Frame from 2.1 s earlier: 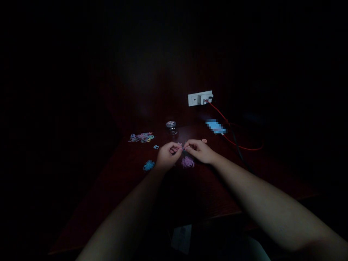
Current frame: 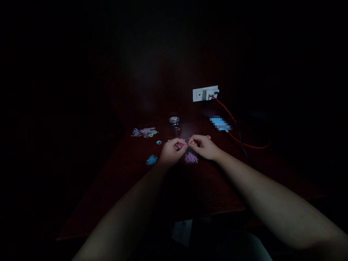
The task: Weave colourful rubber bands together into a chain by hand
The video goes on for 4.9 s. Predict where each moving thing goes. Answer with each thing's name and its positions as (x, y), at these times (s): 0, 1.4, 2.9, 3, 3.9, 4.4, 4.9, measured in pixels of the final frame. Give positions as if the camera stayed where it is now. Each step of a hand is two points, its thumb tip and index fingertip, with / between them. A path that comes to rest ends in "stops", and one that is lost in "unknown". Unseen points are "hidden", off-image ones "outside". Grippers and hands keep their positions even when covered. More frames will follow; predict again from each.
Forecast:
left hand: (187, 146)/(186, 145) (185, 146)/(185, 147) (143, 158)/(145, 155) (140, 156)/(142, 154) (142, 139)/(141, 137) (140, 138)/(141, 137) (136, 142)/(136, 141)
right hand: (188, 145)/(189, 147) (187, 142)/(192, 146) (190, 140)/(198, 145) (190, 140)/(198, 145) (188, 140)/(196, 146) stops

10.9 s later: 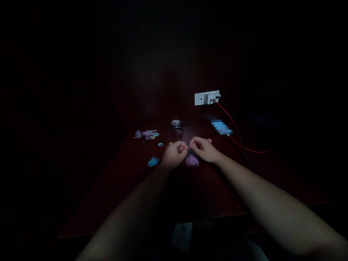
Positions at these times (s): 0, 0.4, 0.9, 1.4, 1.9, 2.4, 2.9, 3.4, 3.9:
small teal rubber band chain: (189, 147) (189, 147) (189, 148) (189, 148) (190, 148) (190, 148) (190, 150) (191, 155) (191, 155)
right hand: (190, 148)/(191, 148) (191, 147)/(192, 148) (191, 149)/(192, 147) (191, 149)/(193, 148) (191, 149)/(192, 148) (193, 149)/(194, 147) (194, 152)/(195, 150) (194, 157)/(193, 156) (193, 156)/(192, 155)

